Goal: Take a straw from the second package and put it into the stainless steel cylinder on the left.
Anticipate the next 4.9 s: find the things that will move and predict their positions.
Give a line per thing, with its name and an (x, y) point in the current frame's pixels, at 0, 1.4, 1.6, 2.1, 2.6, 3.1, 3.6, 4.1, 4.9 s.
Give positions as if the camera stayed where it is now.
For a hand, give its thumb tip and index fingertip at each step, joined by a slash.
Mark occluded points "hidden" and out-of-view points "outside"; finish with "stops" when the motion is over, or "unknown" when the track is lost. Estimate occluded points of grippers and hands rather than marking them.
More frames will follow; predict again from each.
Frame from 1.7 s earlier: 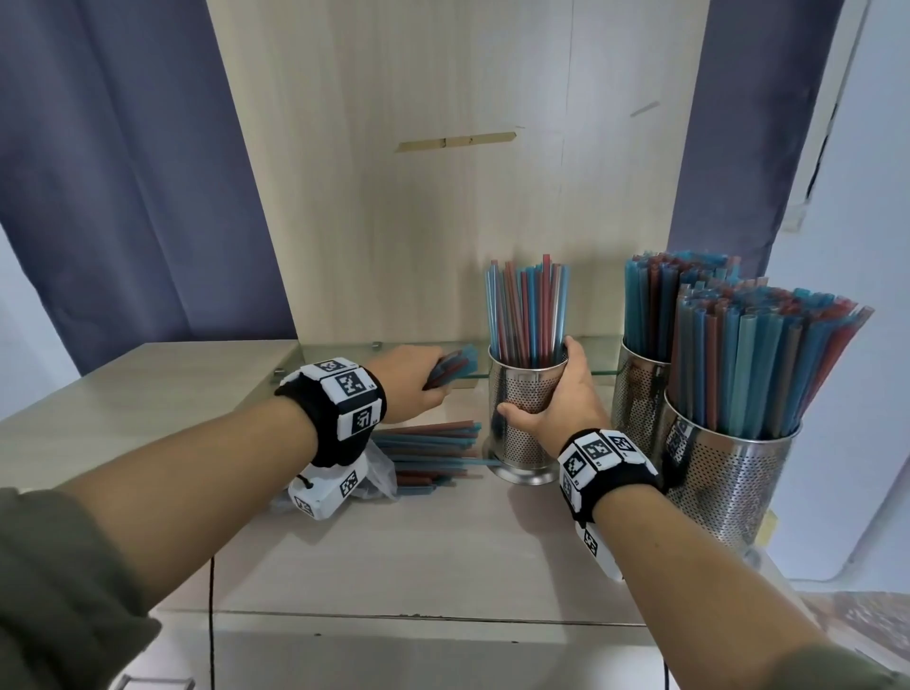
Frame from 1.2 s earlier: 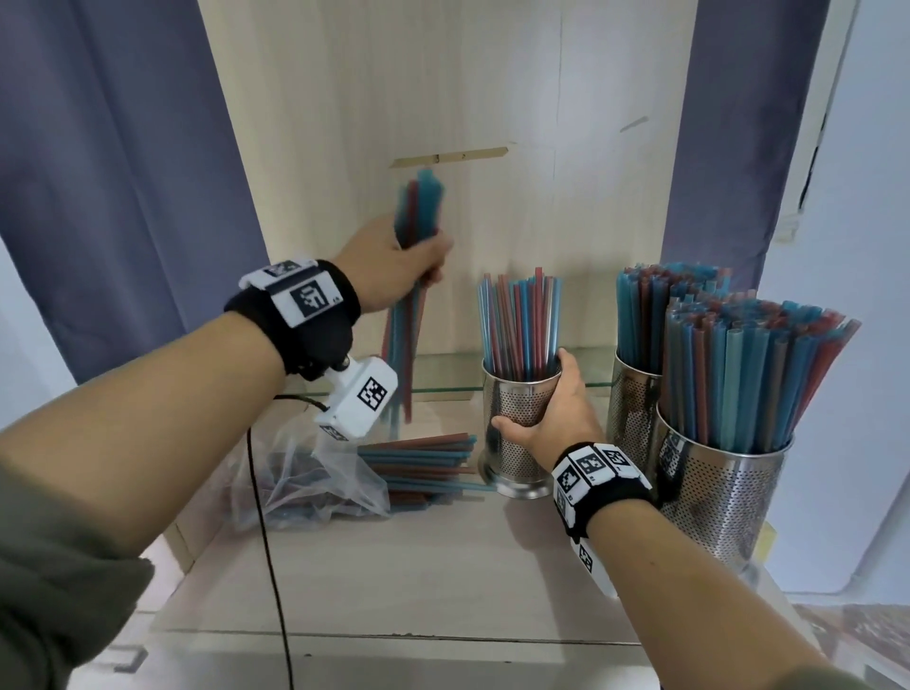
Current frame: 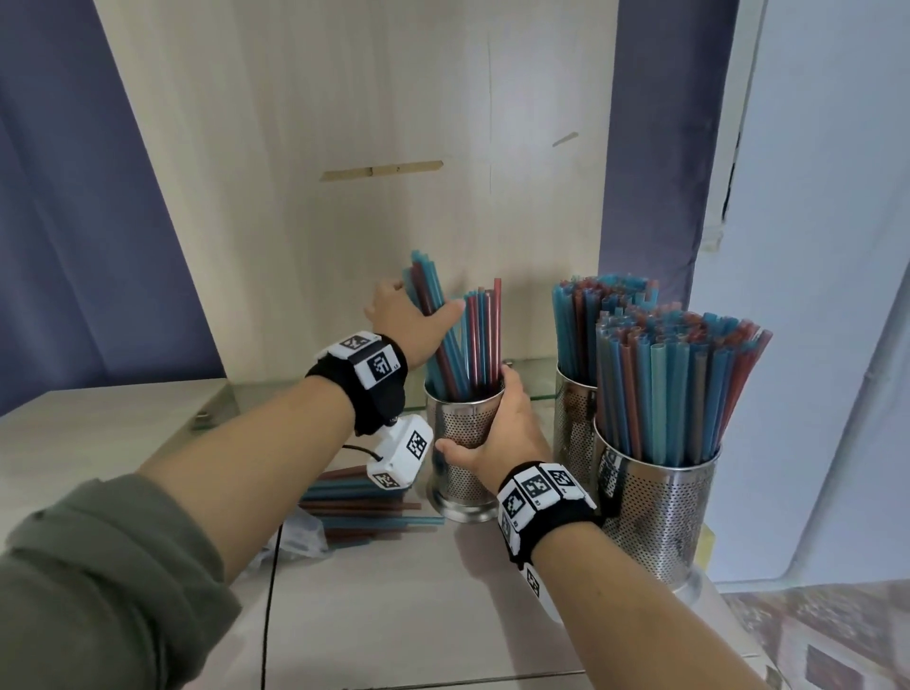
bunch of blue and red straws: hidden hidden hidden hidden (360, 495) (347, 427) (334, 382) (301, 347) (289, 276)
left hand: (466, 296)/(440, 300) (432, 361)/(379, 284) (408, 444)/(385, 386) (377, 535)/(359, 478) (372, 502)/(366, 486) (381, 429)/(369, 421) (378, 374)/(366, 373) (324, 291)/(319, 300) (310, 228)/(301, 234)

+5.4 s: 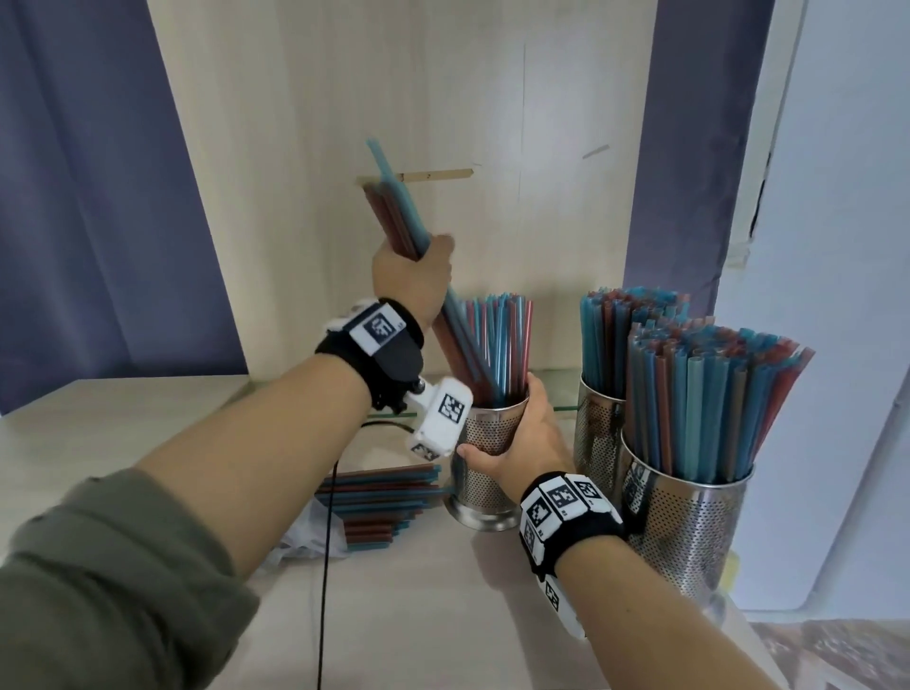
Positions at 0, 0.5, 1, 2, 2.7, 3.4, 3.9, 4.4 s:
bunch of blue and red straws: (434, 292) (471, 342) (478, 359) hidden hidden hidden hidden hidden
left hand: (446, 240)/(439, 249) (492, 302)/(469, 292) (505, 338)/(481, 312) (517, 353)/(439, 289) (378, 480)/(359, 442) (377, 515)/(377, 472) (369, 513)/(361, 485) (362, 505)/(366, 484)

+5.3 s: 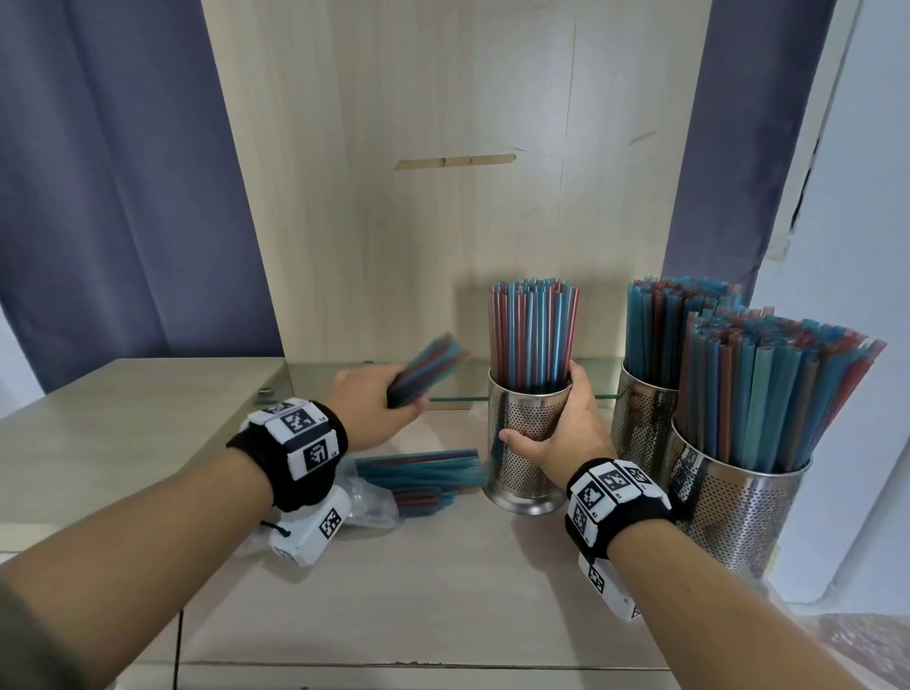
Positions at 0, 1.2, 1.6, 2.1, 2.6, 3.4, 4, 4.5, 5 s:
bunch of blue and red straws: (395, 393) (455, 429) (418, 192) (484, 265) (482, 272) (515, 275) (503, 299) (511, 320) (536, 325)
left hand: (430, 396)/(421, 393) (488, 380)/(484, 394) (447, 138)/(445, 156) (522, 219)/(499, 230) (516, 229)/(496, 247) (550, 234)/(532, 235) (544, 266)/(502, 262) (559, 289)/(508, 283) (551, 286)/(485, 230)

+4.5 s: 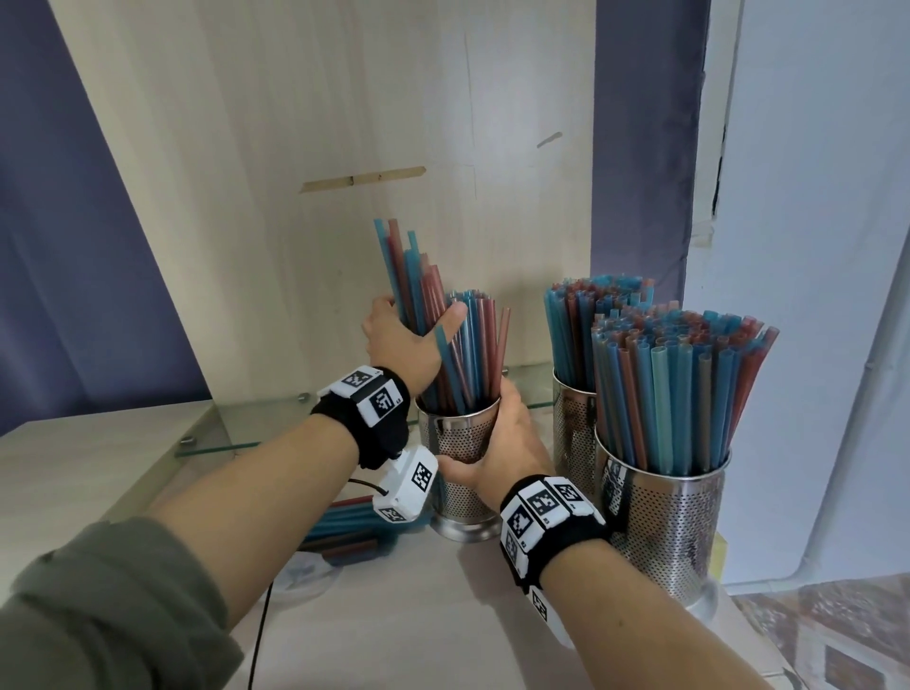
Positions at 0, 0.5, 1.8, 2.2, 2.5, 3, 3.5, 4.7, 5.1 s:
bunch of blue and red straws: (427, 339) (445, 343) hidden hidden hidden hidden hidden hidden hidden
bunch of mostly blue straws: hidden hidden hidden hidden hidden hidden (338, 521) (268, 369) (162, 224)
left hand: (468, 303)/(423, 300) (443, 304)/(388, 248) (468, 321)/(468, 271) (485, 349)/(481, 294) (379, 326)/(354, 271) (357, 522)/(357, 475) (345, 535)/(350, 508) (305, 340)/(309, 365) (201, 174)/(198, 206)

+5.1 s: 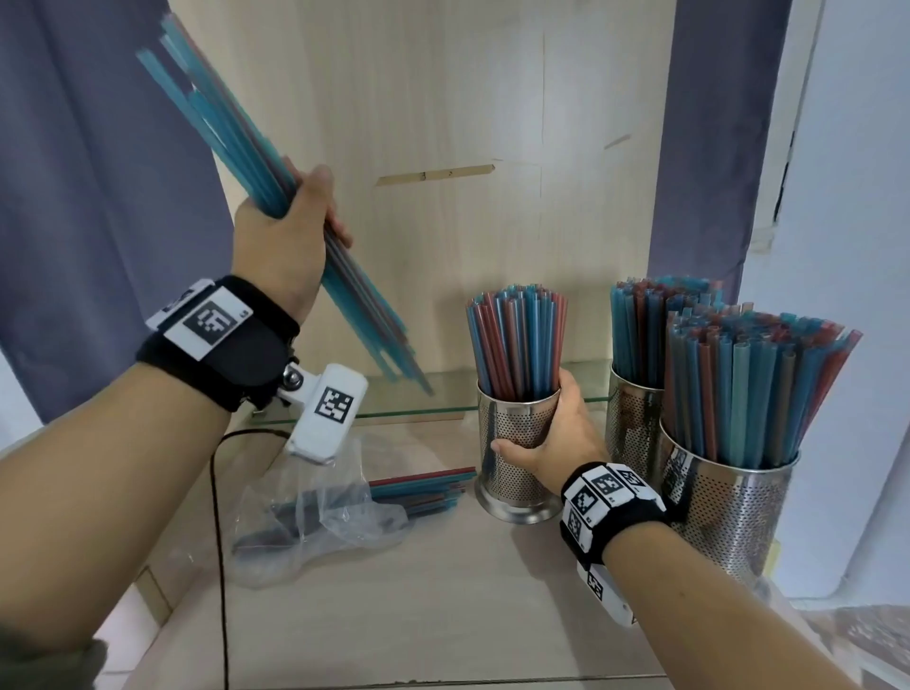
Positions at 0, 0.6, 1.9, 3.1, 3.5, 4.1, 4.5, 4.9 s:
bunch of mostly blue straws: (291, 211) (406, 235) (485, 304) (504, 327) (502, 336) (510, 341) hidden hidden
left hand: (325, 167)/(324, 195) (424, 197)/(416, 207) (522, 291)/(497, 276) (523, 345)/(500, 255) (510, 276)/(496, 200) (522, 277)/(499, 220) (533, 316)/(532, 257) (535, 322)/(526, 270)

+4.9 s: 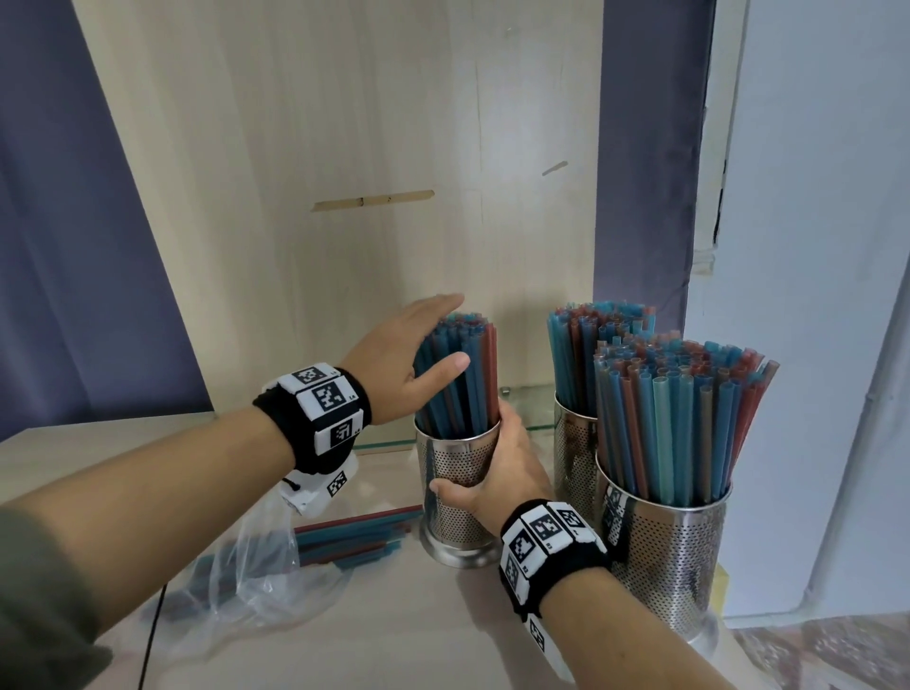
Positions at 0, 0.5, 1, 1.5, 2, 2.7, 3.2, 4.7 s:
small bunch of blue and red straws: (306, 549) (306, 549) (306, 549) (306, 549) (309, 552) (291, 538) (306, 511) (517, 248)
clear plastic bag: (245, 580) (245, 580) (245, 580) (235, 603) (229, 605) (220, 608) (226, 594) hidden
left hand: (463, 354)/(458, 298) (318, 518)/(301, 442) (311, 615)/(310, 495) (299, 602)/(298, 502) (290, 610)/(298, 507) (276, 559)/(279, 547) (289, 567)/(283, 529) (445, 459)/(401, 362)
right hand: (430, 486)/(482, 398) (434, 485)/(482, 399) (435, 483)/(493, 396) (323, 558)/(332, 489) (337, 571)/(345, 520) (364, 542)/(375, 545) (296, 484)/(315, 480) (481, 194)/(495, 206)

